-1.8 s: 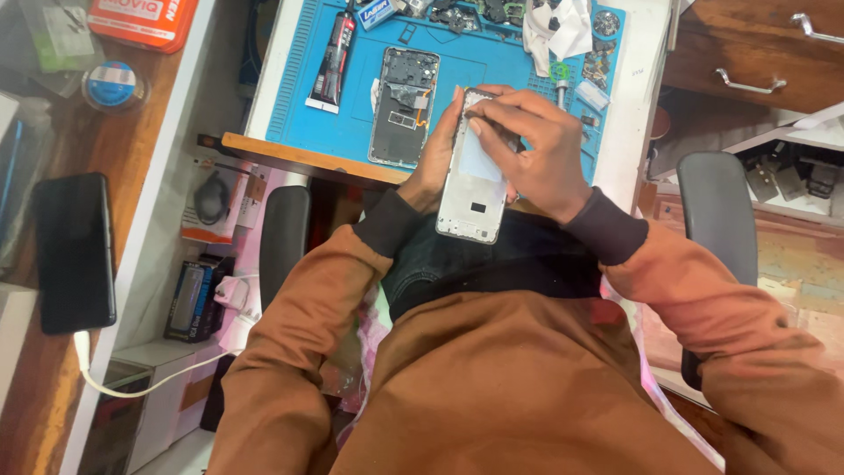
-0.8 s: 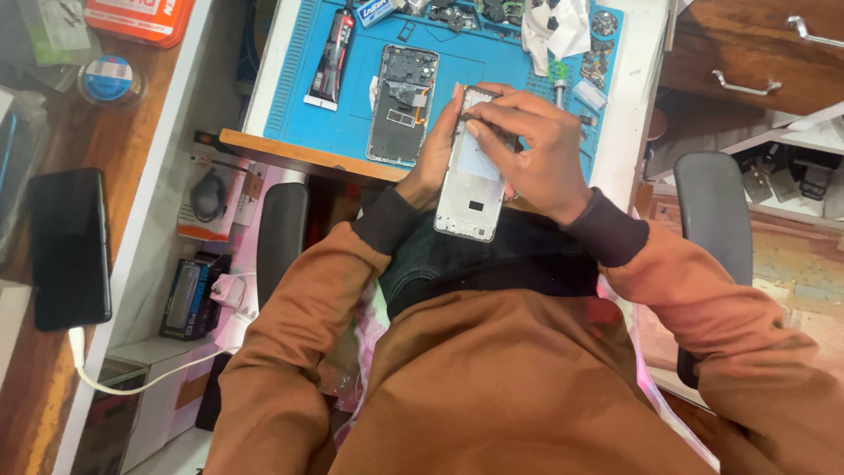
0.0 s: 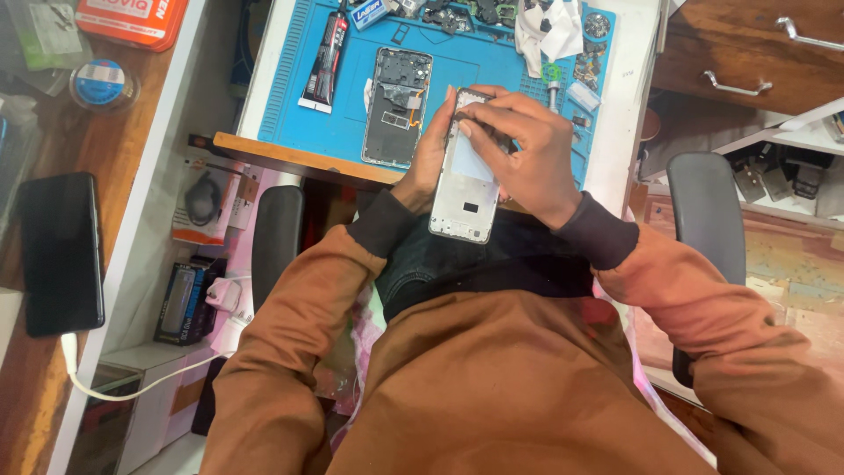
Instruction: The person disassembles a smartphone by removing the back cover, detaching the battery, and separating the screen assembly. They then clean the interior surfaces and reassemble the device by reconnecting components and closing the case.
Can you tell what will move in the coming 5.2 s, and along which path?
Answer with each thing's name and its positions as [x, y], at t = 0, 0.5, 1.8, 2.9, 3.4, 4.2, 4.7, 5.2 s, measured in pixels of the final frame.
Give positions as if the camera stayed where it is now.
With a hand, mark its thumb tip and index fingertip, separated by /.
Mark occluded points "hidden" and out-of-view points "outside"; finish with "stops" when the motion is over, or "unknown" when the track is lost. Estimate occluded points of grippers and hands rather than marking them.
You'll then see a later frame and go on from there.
silver phone midframe: [471, 166] [471, 167] [472, 167] [472, 160] [477, 161] [459, 152] [466, 147] [472, 153]
small black scraping tool: [488, 129] [484, 146] [478, 160] [480, 145] [476, 154] [746, 85] [583, 71] [483, 134]
left hand: [448, 91]/[500, 107] [447, 91]/[497, 110] [445, 86]/[494, 102] [441, 83]/[494, 95] [445, 83]/[498, 93] [422, 88]/[482, 60] [440, 91]/[488, 66] [453, 93]/[502, 73]
right hand: [468, 126]/[468, 108] [461, 141]/[458, 126] [459, 159]/[454, 144] [461, 145]/[457, 129] [457, 153]/[459, 137] [727, 95]/[736, 96] [568, 75]/[545, 65] [470, 136]/[465, 108]

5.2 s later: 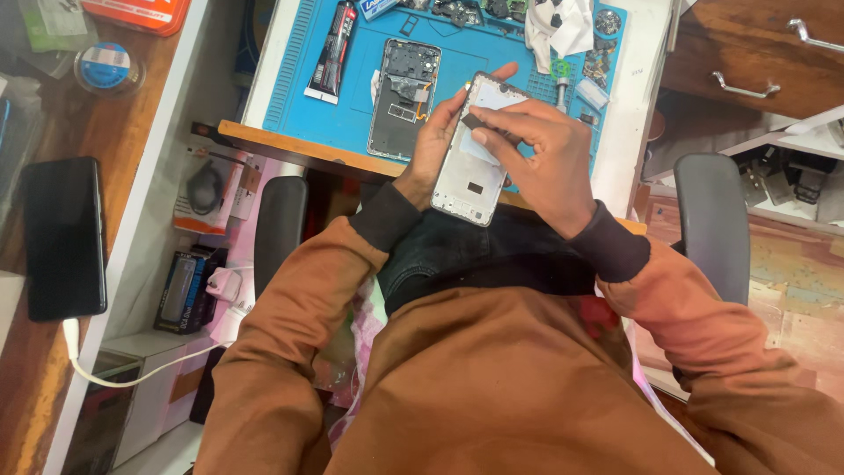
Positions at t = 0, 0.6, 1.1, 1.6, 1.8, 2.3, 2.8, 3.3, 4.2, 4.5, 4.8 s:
small black scraping tool: [493, 131] [494, 140] [480, 153] [475, 162] [482, 152] [472, 171] [474, 164] [476, 155] [478, 155] [476, 161] [466, 177]
left hand: [462, 88]/[513, 69] [463, 90]/[515, 76] [454, 95]/[502, 89] [456, 96]/[502, 85] [454, 90]/[502, 83] [454, 90]/[492, 74] [450, 87]/[495, 71] [453, 85]/[497, 67] [452, 87]/[497, 70] [453, 87]/[494, 70] [442, 82]/[481, 71]
right hand: [480, 132]/[475, 104] [475, 141]/[473, 119] [466, 150]/[463, 133] [459, 158]/[457, 143] [463, 151]/[461, 136] [455, 167]/[451, 150] [455, 158]/[452, 144] [459, 152]/[460, 135] [461, 153]/[463, 136] [456, 157]/[455, 140] [446, 171]/[443, 154]

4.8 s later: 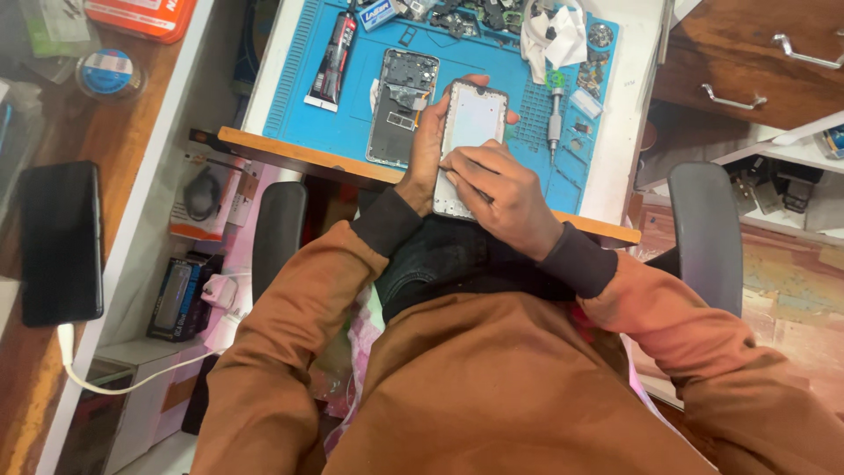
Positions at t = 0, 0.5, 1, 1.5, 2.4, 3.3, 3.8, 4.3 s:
silver phone midframe: [471, 150] [465, 146] [468, 141] stops
left hand: [445, 90]/[484, 79] [441, 91]/[479, 76] [443, 89]/[480, 72] [433, 86]/[472, 69] [428, 81]/[468, 61] [427, 73]/[473, 60] [444, 79]/[480, 76] [439, 78]/[477, 75]
right hand: [450, 176]/[446, 159] [447, 173]/[445, 156] [449, 174]/[447, 160] [446, 191]/[442, 175] [444, 186]/[439, 171] [445, 185]/[441, 169] [448, 192]/[443, 180] [446, 185]/[444, 171]

